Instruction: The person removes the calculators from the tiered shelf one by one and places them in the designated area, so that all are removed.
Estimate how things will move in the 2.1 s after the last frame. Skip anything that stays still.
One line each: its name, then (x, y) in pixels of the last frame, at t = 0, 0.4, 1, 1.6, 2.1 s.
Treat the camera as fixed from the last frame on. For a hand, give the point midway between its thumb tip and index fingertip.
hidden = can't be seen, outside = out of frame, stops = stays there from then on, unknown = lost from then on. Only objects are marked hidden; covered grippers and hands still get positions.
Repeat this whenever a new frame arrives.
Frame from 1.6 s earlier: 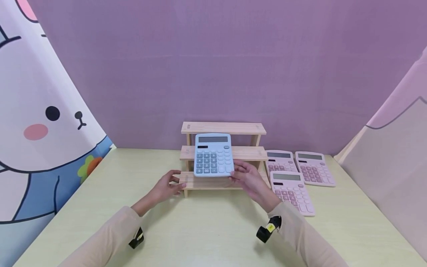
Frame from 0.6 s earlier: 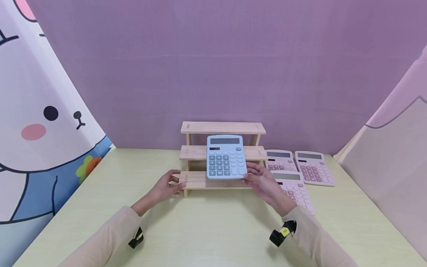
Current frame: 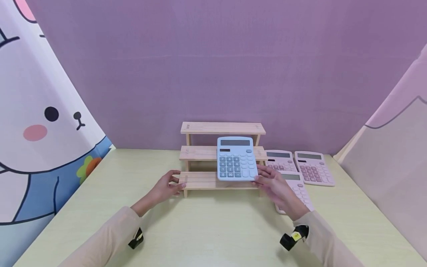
light blue calculator: (236, 159) (244, 158) (257, 160) (268, 161) (273, 161)
right hand: (253, 172) (260, 173) (273, 175) (286, 177) (291, 177)

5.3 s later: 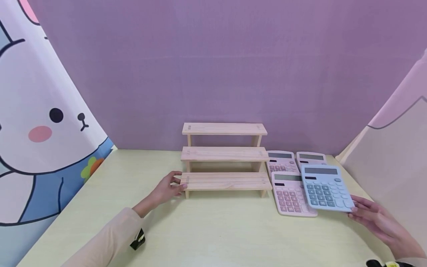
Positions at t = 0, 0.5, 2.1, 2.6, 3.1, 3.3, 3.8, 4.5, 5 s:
light blue calculator: (326, 188) (334, 191) (335, 197) stops
right hand: (352, 205) (361, 208) (363, 211) unknown

